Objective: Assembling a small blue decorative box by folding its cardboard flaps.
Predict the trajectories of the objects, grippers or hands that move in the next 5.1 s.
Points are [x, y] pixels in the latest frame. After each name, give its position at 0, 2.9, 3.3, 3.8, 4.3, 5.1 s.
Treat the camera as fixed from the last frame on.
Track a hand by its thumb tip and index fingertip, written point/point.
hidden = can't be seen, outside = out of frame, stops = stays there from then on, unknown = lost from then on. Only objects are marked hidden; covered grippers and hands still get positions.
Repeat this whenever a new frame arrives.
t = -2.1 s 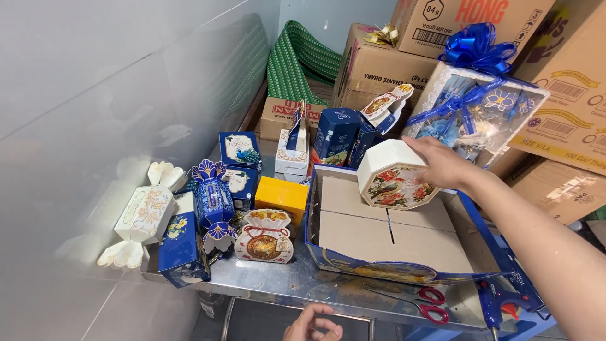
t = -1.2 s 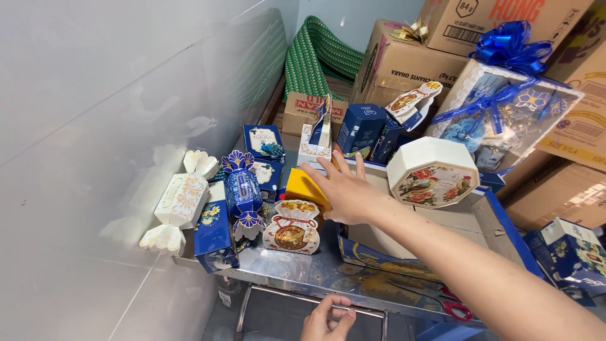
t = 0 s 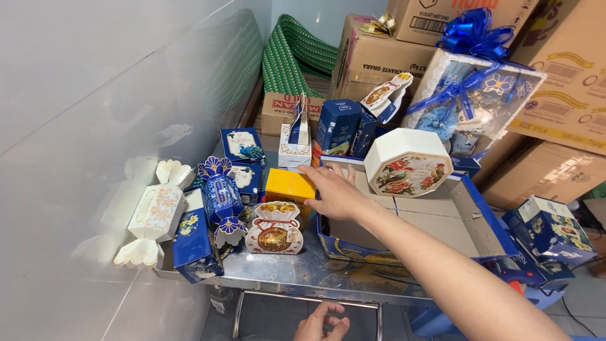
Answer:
blue and cream Lotus box: [555, 230] [420, 224] [328, 278] [310, 306] [314, 312] outside
left hand: [348, 315]/[342, 314] outside/[368, 332] [310, 316]/[280, 274] [308, 307]/[270, 286] [307, 303]/[278, 288] [372, 336]/[319, 278]
right hand: [305, 202]/[297, 168] [484, 250]/[428, 257] [399, 291]/[344, 316] [477, 319]/[454, 307] [532, 295]/[521, 267] [496, 331]/[486, 314]

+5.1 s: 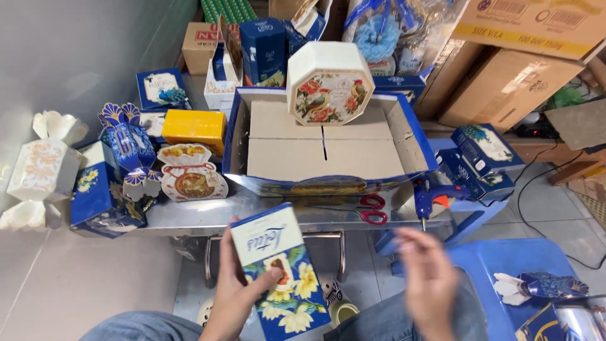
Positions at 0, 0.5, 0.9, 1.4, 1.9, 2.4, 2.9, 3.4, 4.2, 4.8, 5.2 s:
blue and cream Lotus box: [279, 272] [313, 290] [312, 285] [314, 288] [307, 277] [309, 275] [306, 277] [305, 276] [303, 286] [306, 279] [303, 268]
left hand: [279, 267]/[236, 219] [313, 292]/[289, 237] [318, 298]/[293, 242] [317, 302]/[300, 247] [308, 300]/[300, 246] [311, 303]/[303, 253] [310, 303]/[302, 250] [306, 300]/[297, 246] [310, 298]/[295, 247] [305, 303]/[297, 249] [295, 295]/[296, 257]
right hand: [407, 245]/[402, 231] [321, 274]/[327, 251] [326, 275]/[325, 252] [331, 279]/[326, 259] [328, 270]/[328, 250] [343, 274]/[332, 263] [330, 276]/[328, 263] [327, 270]/[326, 260] [329, 270]/[326, 262] [330, 274]/[333, 272] [328, 279]/[326, 278]

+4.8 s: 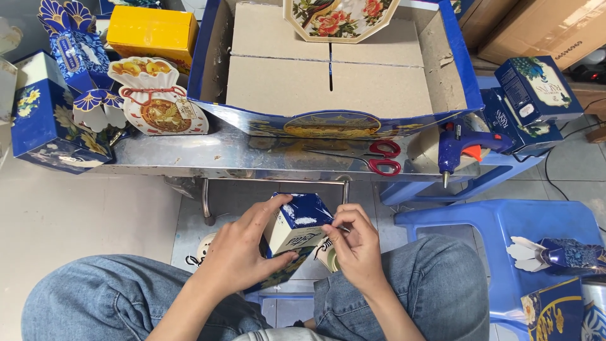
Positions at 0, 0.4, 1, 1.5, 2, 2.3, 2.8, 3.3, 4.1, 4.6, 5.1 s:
blue and cream Lotus box: [297, 230] [295, 218] [294, 219] [296, 219] [294, 216] [294, 219] [293, 218] [291, 246] [295, 255] [297, 254] [294, 258]
left hand: [294, 255]/[289, 197] [285, 245]/[287, 206] [283, 248]/[286, 207] [273, 252]/[289, 209] [274, 249]/[286, 204] [273, 252]/[289, 207] [273, 248]/[288, 208] [298, 246]/[283, 194] [306, 256]/[293, 203] [304, 254]/[294, 201] [303, 251]/[292, 200]
right hand: [326, 227]/[329, 225] [323, 231]/[321, 231] [320, 233]/[320, 229] [331, 224]/[334, 225] [325, 232]/[331, 219] [321, 234]/[327, 222] [323, 231]/[327, 224] [330, 222]/[327, 200] [327, 226]/[321, 212] stops

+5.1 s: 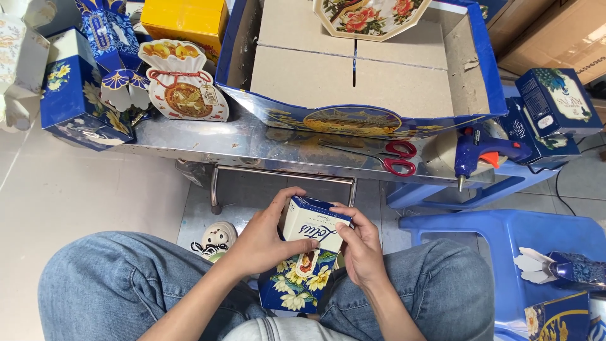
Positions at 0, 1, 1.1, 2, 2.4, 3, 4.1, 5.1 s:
blue and cream Lotus box: [305, 252] [308, 248] [308, 248] [310, 227] [310, 224] [310, 224] [309, 221] [315, 212]
left hand: [315, 245]/[307, 194] [309, 227]/[306, 198] [309, 225]/[303, 199] [299, 224]/[291, 216] [306, 225]/[293, 216] [304, 227]/[293, 225] [252, 190]/[248, 184] [261, 185]/[257, 180]
right hand: [337, 223]/[333, 211] [320, 230]/[328, 205] [316, 231]/[324, 207] [310, 237]/[320, 215] [312, 233]/[324, 211] [310, 235]/[321, 213] [360, 210]/[356, 209] [368, 211]/[364, 209]

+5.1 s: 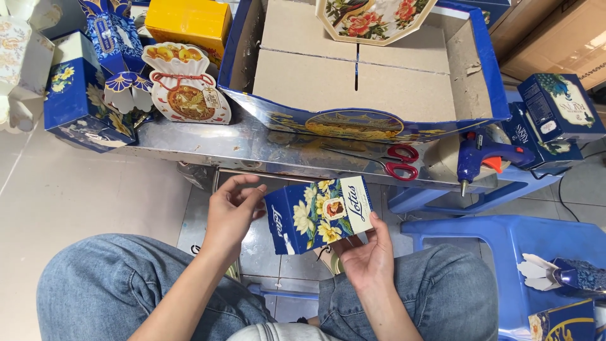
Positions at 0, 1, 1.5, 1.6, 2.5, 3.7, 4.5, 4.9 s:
blue and cream Lotus box: [317, 215] [286, 201] [295, 215] [294, 214] [270, 193] [279, 203] [272, 198] [274, 200]
left hand: [263, 187]/[260, 182] [301, 231]/[300, 199] [303, 234]/[305, 204] [304, 232]/[303, 205] [250, 200]/[268, 173] [264, 195]/[281, 182] [262, 198]/[274, 176] [266, 201]/[277, 178]
right hand: [370, 214]/[366, 213] [327, 243]/[307, 227] [312, 261]/[294, 240] [309, 264]/[294, 235] [323, 242]/[341, 212] [311, 261]/[324, 271] [311, 256]/[324, 265] [313, 258]/[325, 273]

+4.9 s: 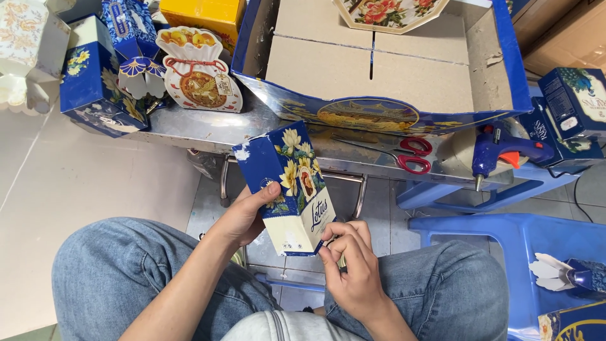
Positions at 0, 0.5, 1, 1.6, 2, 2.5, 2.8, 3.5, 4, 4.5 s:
blue and cream Lotus box: [287, 189] [283, 187] [283, 186] [284, 187] [281, 186] [283, 188] [283, 188] [270, 176] [276, 183] [275, 177]
left hand: [279, 189]/[289, 167] [277, 189]/[286, 165] [277, 188]/[287, 164] [279, 190]/[287, 162] [275, 192]/[284, 160] [270, 191]/[285, 167] [271, 190]/[285, 166] [266, 200]/[275, 155] [259, 207]/[275, 162] [280, 216]/[278, 159]
right hand: [324, 247]/[337, 262] [320, 245]/[337, 260] [321, 244]/[330, 253] [335, 249]/[337, 272] [323, 247]/[333, 261] [323, 251]/[341, 266] [322, 250]/[338, 266] [339, 243]/[351, 269] [342, 245]/[352, 257] [322, 251]/[339, 244]

